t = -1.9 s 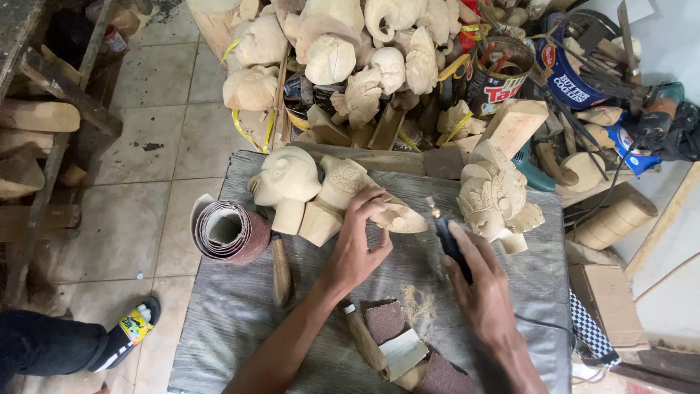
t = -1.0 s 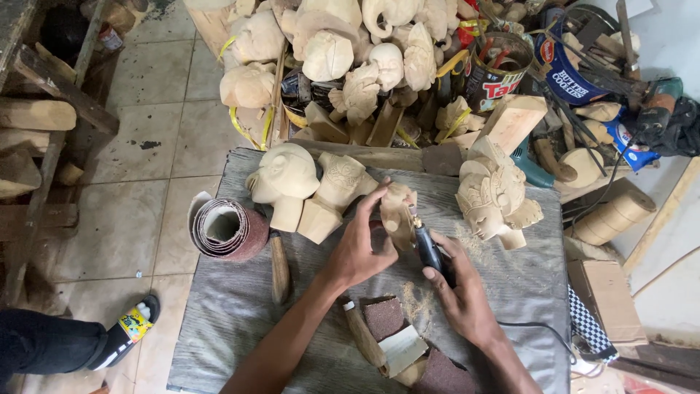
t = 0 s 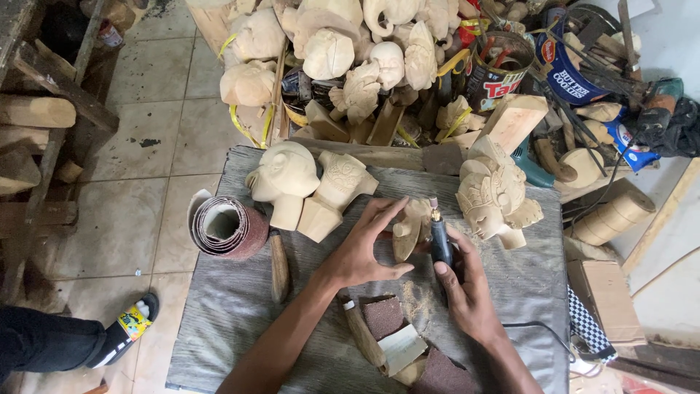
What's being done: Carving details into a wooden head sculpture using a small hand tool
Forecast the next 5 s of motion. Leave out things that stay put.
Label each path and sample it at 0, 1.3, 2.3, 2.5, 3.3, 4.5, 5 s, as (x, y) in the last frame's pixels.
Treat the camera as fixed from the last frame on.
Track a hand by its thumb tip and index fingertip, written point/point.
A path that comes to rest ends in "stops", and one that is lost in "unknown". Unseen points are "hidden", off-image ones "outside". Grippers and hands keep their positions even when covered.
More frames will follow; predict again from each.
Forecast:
small carved wooden piece: (410, 227) (404, 228) (392, 216) stops
black corded rotary tool: (441, 243) (443, 245) (427, 250) (426, 250) (427, 252) (426, 252) (434, 254)
left hand: (410, 269)/(406, 198) (416, 283)/(404, 195) (414, 255)/(386, 187) (415, 253)/(382, 187) stops
right hand: (441, 267)/(447, 231) (442, 266)/(445, 228) (425, 266)/(423, 232) (425, 267)/(423, 230) (426, 268)/(421, 233) (426, 268)/(423, 234) (431, 267)/(428, 233)

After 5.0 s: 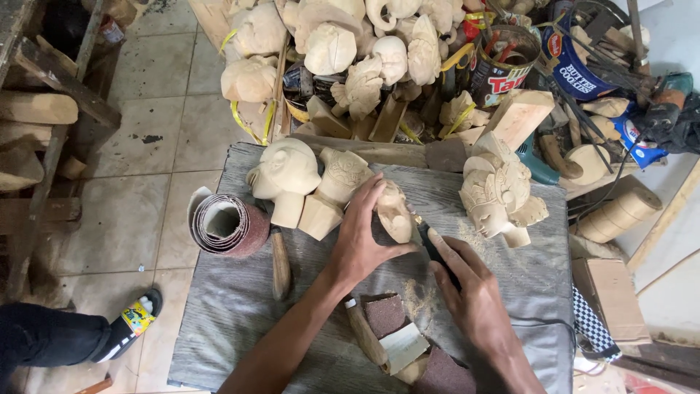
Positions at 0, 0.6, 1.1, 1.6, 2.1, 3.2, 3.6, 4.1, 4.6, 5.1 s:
small carved wooden piece: (394, 212) (392, 212) (393, 210) (389, 212) (388, 224) (397, 228) stops
black corded rotary tool: (436, 253) (428, 249) (440, 252) (451, 244) (455, 248) (463, 253) (463, 253) (461, 256) (456, 243) (452, 249)
left hand: (419, 248)/(383, 183) (416, 246)/(382, 182) (418, 243)/(381, 182) (408, 239)/(376, 180) (403, 240)/(391, 192) (407, 254)/(393, 204) (407, 254)/(393, 204) (408, 248)/(391, 201) stops
right hand: (434, 266)/(431, 231) (430, 269)/(426, 235) (437, 268)/(437, 233) (449, 262)/(451, 226) (453, 264)/(443, 239) (456, 267)/(441, 245) (452, 267)/(438, 245) (452, 271)/(438, 249) (458, 256)/(426, 234) (445, 266)/(425, 241)

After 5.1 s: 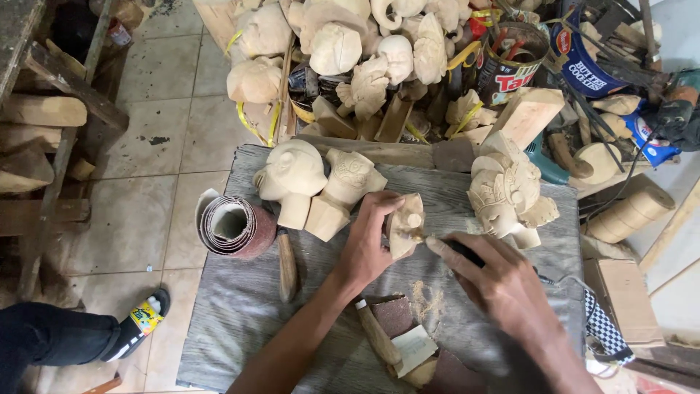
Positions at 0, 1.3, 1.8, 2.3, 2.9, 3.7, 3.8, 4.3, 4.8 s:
small carved wooden piece: (406, 224) (410, 227) (412, 228) (416, 230) (419, 232) (417, 223) stops
black corded rotary tool: (462, 251) (462, 259) (466, 253) (464, 261) (467, 267) (487, 251) (487, 249) (480, 251) (476, 256)
left hand: (417, 246)/(400, 201) (416, 246)/(405, 204) (417, 247)/(410, 205) (421, 250)/(415, 206) (423, 253)/(417, 209) (419, 247)/(410, 198) (420, 244)/(413, 210) (418, 248)/(417, 216) (414, 248)/(413, 212)
right hand: (454, 267)/(434, 243) (458, 269)/(430, 248) (464, 264)/(432, 242) (459, 278)/(430, 251) (472, 282)/(435, 256) (485, 265)/(461, 242) (492, 264)/(460, 238) (477, 265)/(448, 240) (480, 266)/(445, 245)

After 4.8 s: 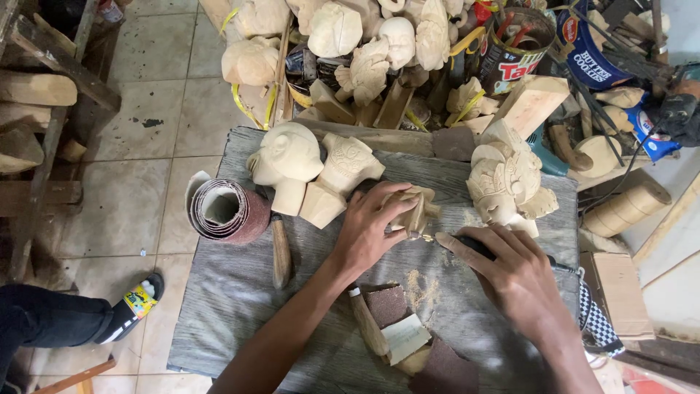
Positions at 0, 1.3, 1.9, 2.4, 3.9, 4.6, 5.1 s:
black corded rotary tool: (474, 246) (458, 243) (462, 236) (456, 242) (449, 241) (462, 232) (452, 236)
left hand: (410, 238)/(410, 200) (413, 233)/(405, 191) (413, 226)/(410, 197) (412, 230)/(402, 192) (409, 230)/(399, 186) (410, 230)/(398, 186) (409, 227)/(404, 187)
right hand: (477, 256)/(442, 235) (448, 255)/(432, 233) (453, 243)/(435, 222) (455, 252)/(433, 227) (446, 255)/(431, 224) (461, 244)/(452, 217) (451, 250)/(435, 217)

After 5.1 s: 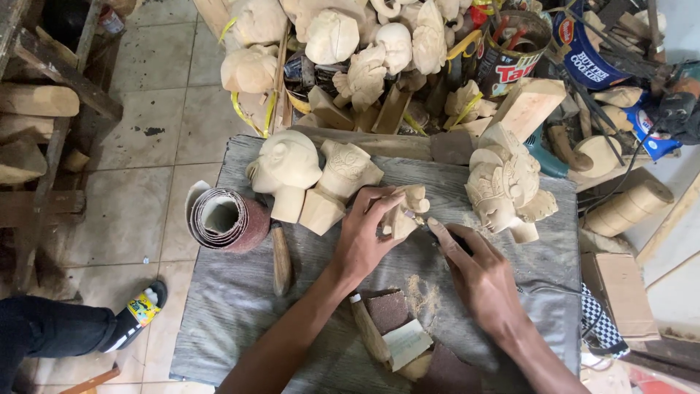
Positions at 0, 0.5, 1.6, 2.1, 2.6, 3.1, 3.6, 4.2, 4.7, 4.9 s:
black corded rotary tool: (451, 241) (449, 242) (451, 240) (443, 246) (443, 245) (442, 245) (447, 243) (440, 253) (439, 248) (436, 256)
right hand: (449, 254)/(433, 223) (444, 254)/(432, 219) (456, 253)/(438, 218) (444, 260)/(428, 226) (448, 261)/(429, 224) (440, 261)/(429, 224) (439, 257)/(432, 220) (441, 267)/(422, 232) (438, 263)/(428, 227) (436, 269)/(427, 241)

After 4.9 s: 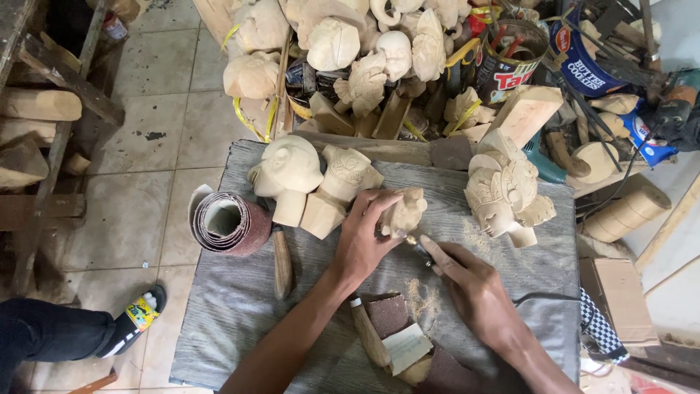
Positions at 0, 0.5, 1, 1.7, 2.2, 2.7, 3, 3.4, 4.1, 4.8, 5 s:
black corded rotary tool: (436, 259) (435, 258) (430, 262) (431, 261) (437, 252) (439, 250) (445, 245) (443, 250) (441, 251) (443, 254) (440, 257)
right hand: (436, 271)/(428, 245) (435, 269)/(421, 236) (436, 276)/(420, 241) (440, 272)/(421, 236) (443, 265)/(427, 235) (439, 264)/(428, 232) (448, 255)/(438, 221) (444, 261)/(432, 226) (446, 260)/(429, 228) (444, 269)/(428, 235) (442, 271)/(424, 235)

